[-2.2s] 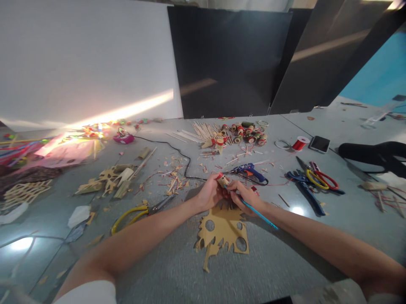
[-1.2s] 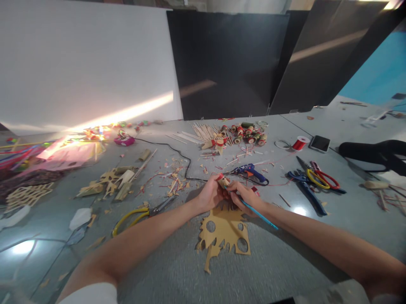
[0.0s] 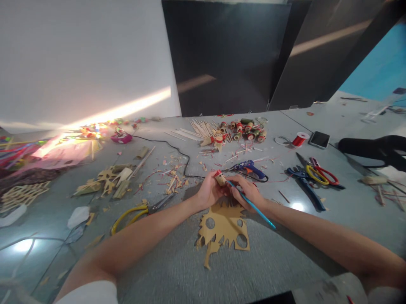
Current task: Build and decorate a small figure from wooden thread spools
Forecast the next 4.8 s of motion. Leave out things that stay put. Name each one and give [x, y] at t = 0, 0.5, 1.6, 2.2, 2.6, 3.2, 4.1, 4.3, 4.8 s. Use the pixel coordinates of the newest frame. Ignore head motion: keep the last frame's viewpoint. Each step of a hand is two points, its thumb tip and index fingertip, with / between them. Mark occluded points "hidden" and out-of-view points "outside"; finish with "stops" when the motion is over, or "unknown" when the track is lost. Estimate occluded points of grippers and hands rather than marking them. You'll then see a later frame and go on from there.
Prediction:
thin blue paintbrush: [251, 203] [250, 205] [260, 202] stops
right hand: [232, 188]/[225, 180] [231, 191]/[225, 183] [233, 193]/[224, 187] [233, 196]/[224, 189] [234, 196]/[223, 189] [234, 194]/[227, 188] stops

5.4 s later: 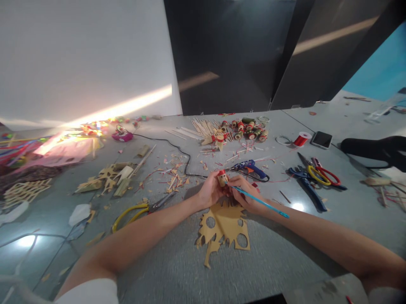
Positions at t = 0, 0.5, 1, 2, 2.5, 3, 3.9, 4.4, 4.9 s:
thin blue paintbrush: [259, 201] [259, 201] [260, 198] [260, 167] [267, 171] [258, 170] [251, 167] [253, 164] [253, 164]
right hand: [234, 191]/[227, 186] [234, 191]/[228, 188] [234, 191]/[229, 188] [237, 165]/[233, 171] [248, 164]/[240, 167] [231, 169]/[231, 169] [231, 168]/[230, 172] stops

